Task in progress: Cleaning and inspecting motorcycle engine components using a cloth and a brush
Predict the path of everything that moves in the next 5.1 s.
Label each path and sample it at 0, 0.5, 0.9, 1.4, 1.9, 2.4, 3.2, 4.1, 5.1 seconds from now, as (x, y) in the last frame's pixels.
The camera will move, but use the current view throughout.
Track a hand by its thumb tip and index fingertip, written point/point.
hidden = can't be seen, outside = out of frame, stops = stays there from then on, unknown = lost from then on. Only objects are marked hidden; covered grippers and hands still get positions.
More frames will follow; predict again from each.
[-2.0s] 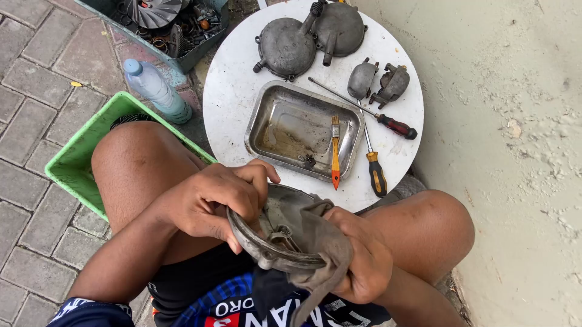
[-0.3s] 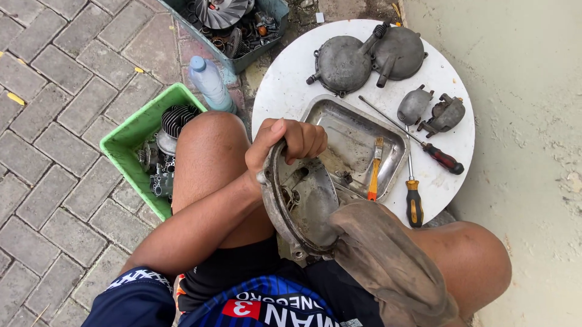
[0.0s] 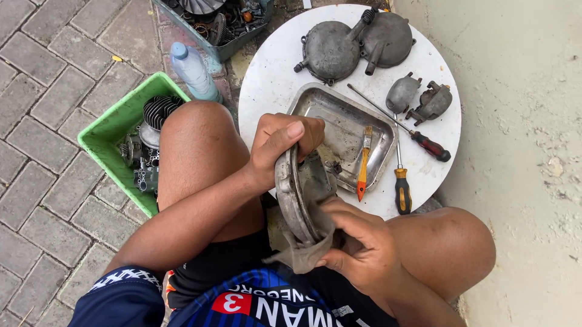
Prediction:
round metal engine cover with pipe: (300, 195) (306, 194) (310, 193) (276, 224) (286, 228) (284, 216) (262, 210) (263, 210) (317, 234)
grey and black cloth: (311, 241) (311, 233) (337, 229) (317, 206) (332, 227) (309, 211) (394, 238) (352, 225) (354, 229)
left hand: (301, 127)/(295, 162) (304, 128)/(297, 161) (314, 142)/(298, 166) (285, 148)/(280, 174) (301, 168)/(294, 185) (313, 144)/(359, 165) (283, 149)/(261, 168) (292, 149)/(283, 180) (339, 197)/(343, 196)
right hand: (323, 262)/(315, 227) (322, 249)/(320, 221) (379, 216)/(359, 228) (314, 240)/(326, 244) (373, 260)/(350, 252) (274, 251)/(301, 200) (429, 226)/(404, 226) (337, 171)/(346, 172) (366, 188)/(343, 193)

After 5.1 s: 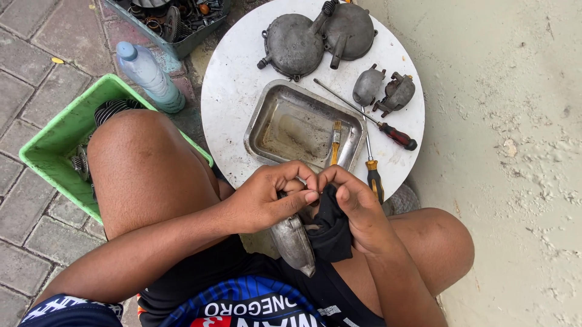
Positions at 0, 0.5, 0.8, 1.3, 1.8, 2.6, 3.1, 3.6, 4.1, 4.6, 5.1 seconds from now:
round metal engine cover with pipe: (292, 236) (296, 228) (288, 236) (268, 227) (263, 230) (255, 249) (249, 266) (280, 271) (264, 262) (285, 260) (295, 248)
grey and black cloth: (329, 227) (331, 219) (335, 228) (306, 216) (312, 219) (308, 240) (339, 230) (325, 209) (336, 213) (336, 207) (329, 217)
small dark threaded plug: (313, 173) (315, 184) (312, 188) (286, 171) (281, 170) (289, 200) (291, 221) hidden hidden hidden (330, 209)
left hand: (311, 196)/(316, 195) (315, 189)/(313, 181) (309, 192)/(309, 189) (289, 176)/(279, 176) (276, 174)/(279, 173) (287, 202)/(290, 199) (292, 228)/(288, 223) (324, 216)/(330, 227) (301, 208)/(308, 208) (323, 236)/(321, 214) (325, 214)/(331, 194)
right hand: (337, 186)/(316, 191) (340, 173)/(321, 175) (366, 194)/(330, 197) (325, 244)/(302, 217) (347, 203)/(348, 193) (330, 257)/(350, 251) (371, 238)/(373, 245) (314, 221)/(320, 212) (343, 206)/(337, 214) (341, 199)/(327, 212) (338, 199)/(324, 195)

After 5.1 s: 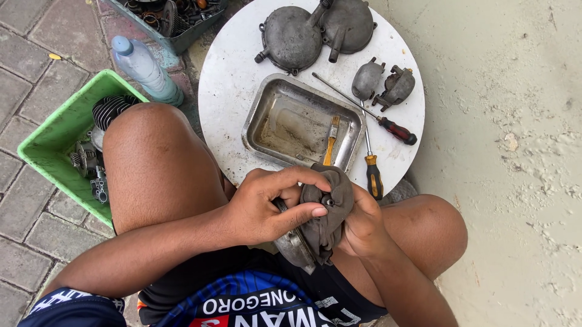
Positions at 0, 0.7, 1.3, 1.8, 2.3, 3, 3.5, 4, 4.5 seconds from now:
round metal engine cover with pipe: (293, 241) (290, 240) (296, 219) (289, 211) (285, 202) (264, 236) (250, 231) (264, 254) (260, 255)
grey and black cloth: (327, 211) (343, 191) (333, 176) (324, 175) (326, 176) (331, 192) (338, 201) (305, 205) (295, 185)
small dark threaded plug: (327, 201) hidden hidden hidden (323, 177) (285, 182) (286, 178) (288, 175) (262, 162)
left hand: (322, 207)/(328, 186) (323, 215)/(327, 204) (316, 187)/(323, 174) (326, 194)/(325, 176) (321, 189)/(321, 166) (296, 187)/(289, 189) (279, 147)/(273, 167) (287, 160)/(294, 175) (264, 144)/(258, 173)
right hand: (337, 193)/(323, 189) (374, 177)/(342, 175) (355, 179)/(338, 172) (324, 187)/(325, 178) (333, 219)/(320, 172) (334, 211)/(341, 197) (325, 186)/(312, 169) (316, 166)/(303, 179) (306, 224)/(308, 230)

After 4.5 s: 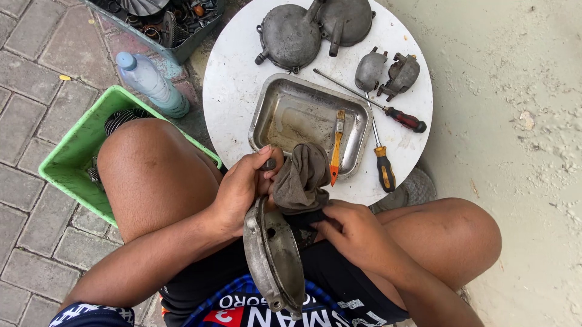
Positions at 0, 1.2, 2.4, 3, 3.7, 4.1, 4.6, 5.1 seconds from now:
round metal engine cover with pipe: (274, 256) (256, 273) (266, 274) (280, 241) (299, 203) (298, 191) (291, 190) (281, 230)
grey and black cloth: (303, 184) (371, 231) (330, 237) (326, 232) (323, 187) (322, 181) (316, 186) (310, 217)
small dark threaded plug: (268, 164) (282, 222) hidden (308, 233) hidden hidden hidden hidden
left hand: (268, 146)/(265, 176) (293, 235)/(282, 218) (288, 240)/(301, 225) (270, 178)/(290, 173) (301, 132)/(306, 137) (287, 136)/(293, 139) (280, 150)/(277, 155) (240, 205)/(245, 198)
right hand: (317, 222)/(320, 227) (384, 241)/(384, 227) (340, 222)/(320, 214) (310, 237)/(299, 220) (309, 192)/(308, 178) (309, 179)/(311, 166) (303, 197)/(306, 183) (317, 274)/(321, 247)

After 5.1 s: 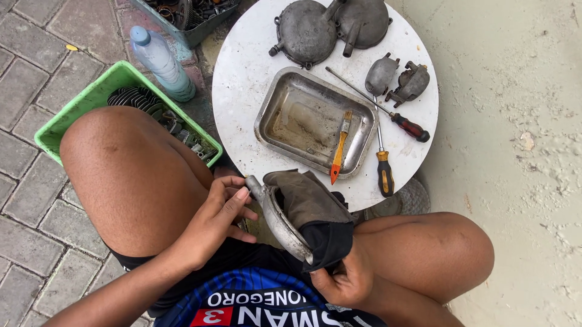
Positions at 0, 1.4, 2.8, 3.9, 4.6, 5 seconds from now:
round metal engine cover with pipe: (284, 223) (284, 200) (274, 227) (290, 230) (293, 219) (286, 218)
grey and black cloth: (314, 213) (318, 189) (322, 194) (338, 201) (401, 196) (387, 159)
left hand: (247, 194)/(251, 188) (284, 159)/(305, 154) (277, 194)/(301, 162) (289, 199)/(311, 186) (264, 176)/(293, 169) (254, 175)/(284, 167)
right hand: (315, 269)/(321, 243) (291, 240)/(300, 230) (317, 214)/(324, 175) (324, 207)/(346, 166) (434, 160)/(429, 172) (400, 143)/(421, 123)

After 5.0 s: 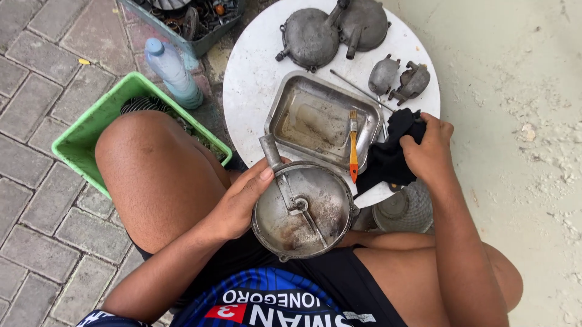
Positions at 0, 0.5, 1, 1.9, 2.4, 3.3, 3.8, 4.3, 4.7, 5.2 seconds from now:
round metal engine cover with pipe: (302, 210) (284, 225) (274, 229) (319, 161) (305, 139) (297, 144) (292, 144) (294, 142) (298, 136) (297, 136)
grey and black cloth: (393, 154) (402, 142) stops
small dark threaded plug: hidden hidden hidden hidden (376, 172) (366, 158) (360, 160) (363, 157) stops
left hand: (271, 170)/(298, 162) (247, 191)/(274, 182) (236, 198)/(262, 186) (286, 137)/(305, 132) (273, 120)/(286, 113) (267, 138)/(259, 104) (260, 136)/(254, 104) (266, 139)/(254, 103) (245, 122)/(260, 93) (245, 121)/(257, 86)
right hand: (405, 137)/(424, 118) (337, 183)/(344, 188) (320, 181)/(324, 180) (359, 199)/(367, 181) (376, 180)/(391, 168) (365, 162)/(369, 151) (356, 165)/(365, 155) (367, 154)/(364, 156) (362, 150)/(369, 139) (357, 158)/(365, 145)

